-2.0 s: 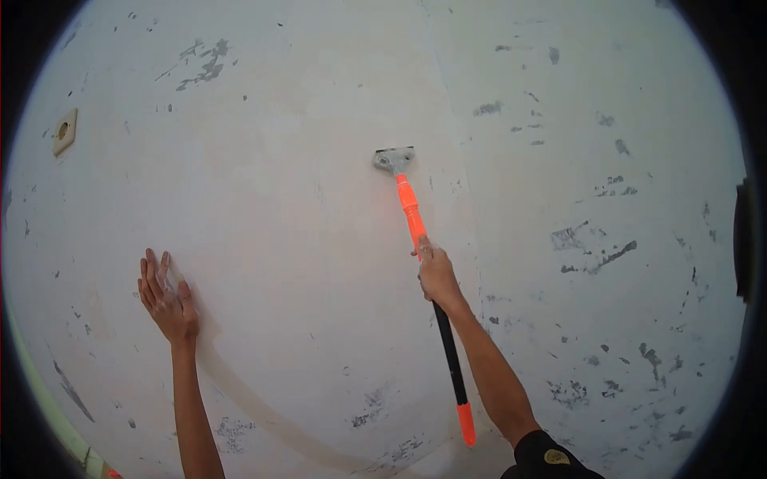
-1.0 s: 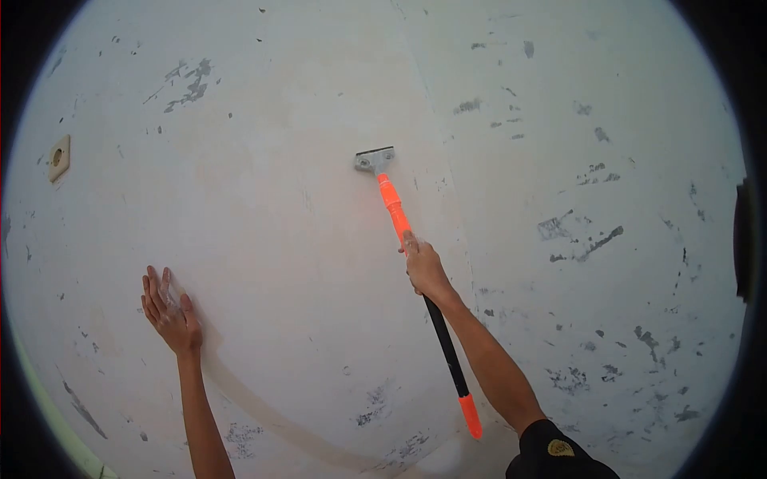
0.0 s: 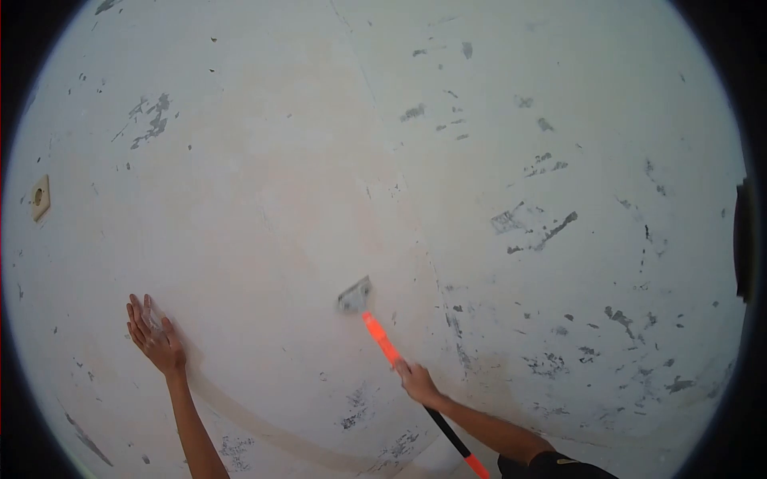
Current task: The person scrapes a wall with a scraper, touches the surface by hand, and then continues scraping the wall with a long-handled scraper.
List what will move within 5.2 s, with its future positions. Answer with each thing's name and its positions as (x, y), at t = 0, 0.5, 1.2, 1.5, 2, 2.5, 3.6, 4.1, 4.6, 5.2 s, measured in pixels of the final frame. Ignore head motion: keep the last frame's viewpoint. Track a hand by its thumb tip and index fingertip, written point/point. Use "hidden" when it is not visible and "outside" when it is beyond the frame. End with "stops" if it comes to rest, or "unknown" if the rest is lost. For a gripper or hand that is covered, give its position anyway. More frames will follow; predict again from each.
long-handled scraper with orange and black handle: (415, 389) (433, 446) (445, 428) (430, 424) (415, 424) (408, 419) (410, 433) (409, 425) (412, 414) (415, 417)
right hand: (398, 361)/(395, 367) (424, 413)/(414, 420) (436, 416)/(436, 426) (423, 414)/(420, 420) (413, 412)/(403, 415) (403, 407)/(393, 410) (404, 420)/(397, 421) (403, 414)/(398, 416) (407, 406)/(402, 407) (411, 407)/(406, 407)

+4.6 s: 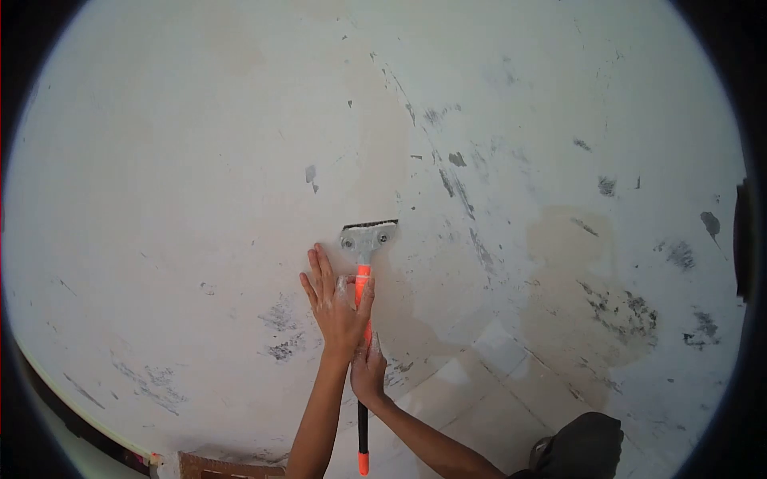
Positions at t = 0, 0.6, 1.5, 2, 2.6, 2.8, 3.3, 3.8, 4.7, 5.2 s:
long-handled scraper with orange and black handle: (363, 357) (367, 365) (379, 354) (378, 362) (379, 357) (380, 355) (378, 344) (384, 332) (386, 338) (384, 321)
left hand: (370, 283)/(351, 284) (369, 288)/(351, 287) (380, 277)/(362, 277) (380, 278)/(362, 280) (379, 275)/(363, 278) (379, 274)/(363, 276) (381, 264)/(365, 268) (385, 249)/(367, 251) (382, 250)/(366, 256) (380, 228)/(364, 236)
right hand: (361, 340)/(360, 337) (365, 345)/(365, 340) (373, 339)/(375, 335) (375, 340)/(374, 340) (374, 339)/(377, 337) (374, 337)/(377, 334) (373, 331)/(376, 327) (378, 317)/(381, 313) (379, 320)/(386, 312) (376, 303)/(382, 296)

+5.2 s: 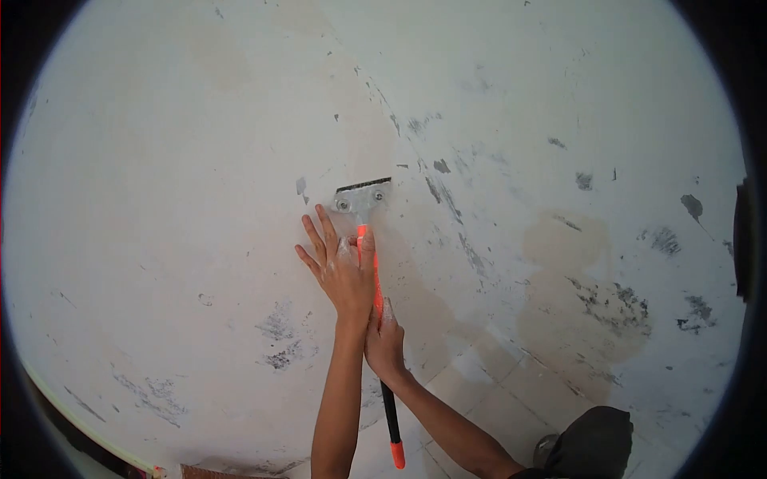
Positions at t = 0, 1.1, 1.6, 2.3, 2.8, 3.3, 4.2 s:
long-handled scraper with orange and black handle: (378, 326) (365, 345) (383, 340) (387, 335) stops
left hand: (369, 235)/(354, 245) (363, 264)/(349, 269) (392, 282)/(372, 281) (394, 277)/(373, 275) (393, 273)/(367, 265) (394, 272)/(363, 264) (392, 266)/(362, 257)
right hand: (369, 309)/(375, 302) (372, 371)/(354, 379) (387, 368)/(375, 379) (391, 363)/(381, 377) (394, 357)/(381, 371) stops

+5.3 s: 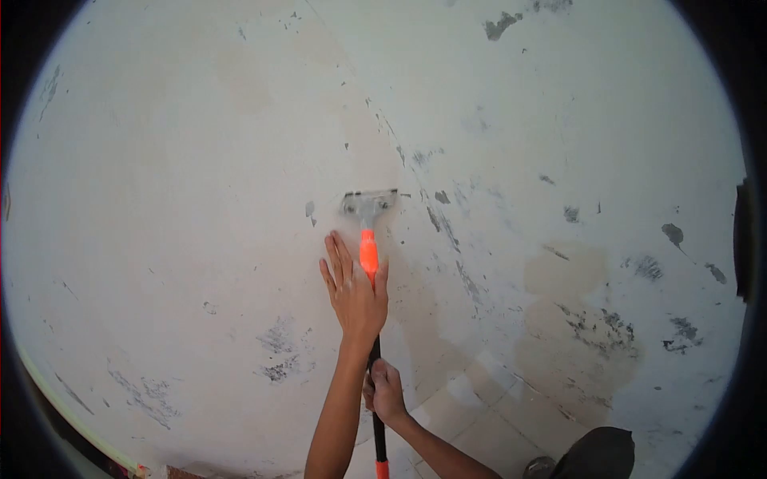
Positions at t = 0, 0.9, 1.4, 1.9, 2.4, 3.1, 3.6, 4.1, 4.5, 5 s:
long-handled scraper with orange and black handle: (374, 334) (377, 332) (372, 345) (374, 346) (370, 343) (370, 325) (371, 310) (371, 305) (371, 306) (368, 327)
left hand: (383, 267)/(354, 257) (387, 260)/(364, 264) (382, 274)/(358, 272) (382, 277)/(349, 262) (378, 274)/(357, 276) (379, 258)/(357, 261) (380, 240)/(357, 244) (382, 236)/(355, 235) (382, 235)/(354, 227) (380, 255)/(353, 254)
right hand: (376, 360)/(364, 375) (383, 355)/(367, 371) (373, 370)/(373, 386) (378, 366)/(370, 387) (375, 365)/(365, 386) (373, 353)/(363, 373) (373, 339)/(363, 360) (374, 337)/(361, 357) (373, 334)/(360, 355) (371, 352)/(357, 370)

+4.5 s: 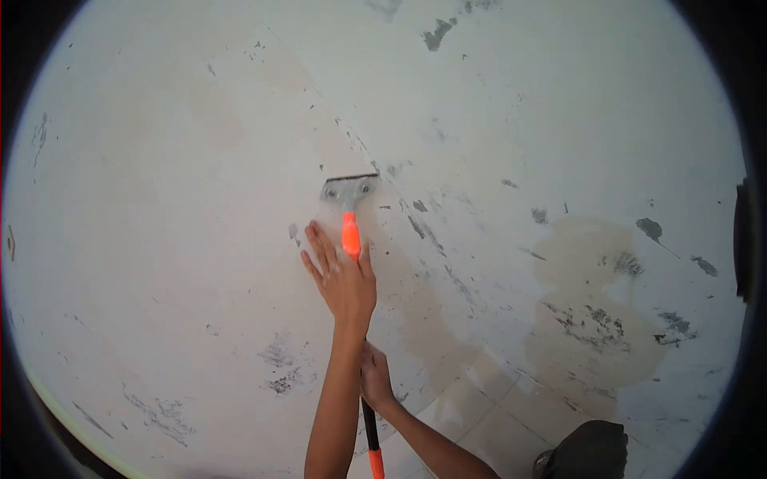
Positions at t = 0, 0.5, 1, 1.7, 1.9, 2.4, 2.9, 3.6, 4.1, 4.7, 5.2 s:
long-handled scraper with orange and black handle: (358, 317) (358, 338) (365, 334) (362, 309) (367, 322) (366, 304) (368, 304) (365, 302) (363, 303) (364, 303) (363, 291)
left hand: (362, 250)/(336, 244) (362, 269)/(338, 270) unknown
right hand: (364, 344)/(353, 364) (363, 360)/(353, 379) (371, 358)/(360, 375) (369, 337)/(362, 359) (375, 346)/(368, 366) (377, 333)/(368, 353) (377, 334)/(370, 354) (373, 330)/(364, 351) (372, 331)/(362, 352) (371, 330)/(362, 350) (372, 321)/(362, 340)

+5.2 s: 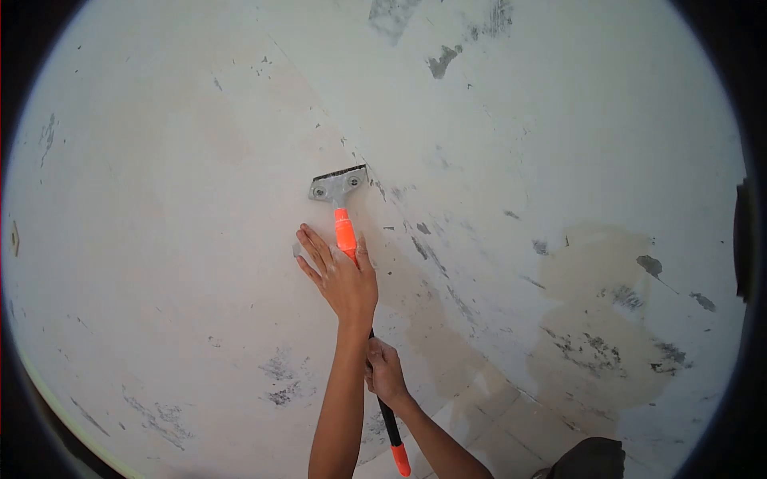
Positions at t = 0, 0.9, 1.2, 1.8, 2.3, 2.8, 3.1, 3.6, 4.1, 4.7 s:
long-handled scraper with orange and black handle: (364, 311) (366, 327) (368, 329) (370, 327) (386, 342) (399, 310) (399, 318) (376, 283) (389, 317) (397, 321)
left hand: (359, 243)/(327, 243) (363, 256)/(332, 257) (365, 257)/(334, 257) (367, 259)/(336, 260) (381, 280)/(343, 273) (382, 251)/(334, 247) (378, 256)/(333, 253) (355, 218)/(315, 221) (370, 257)/(330, 257) (376, 259)/(332, 255)
right hand: (372, 340)/(361, 359) (373, 351)/(363, 374) (374, 353)/(363, 374) (376, 354)/(365, 372) (394, 367)/(386, 382) (411, 333)/(402, 350) (420, 352)/(412, 368) (428, 376)/(423, 387) (434, 395)/(430, 408) (437, 397)/(432, 410)

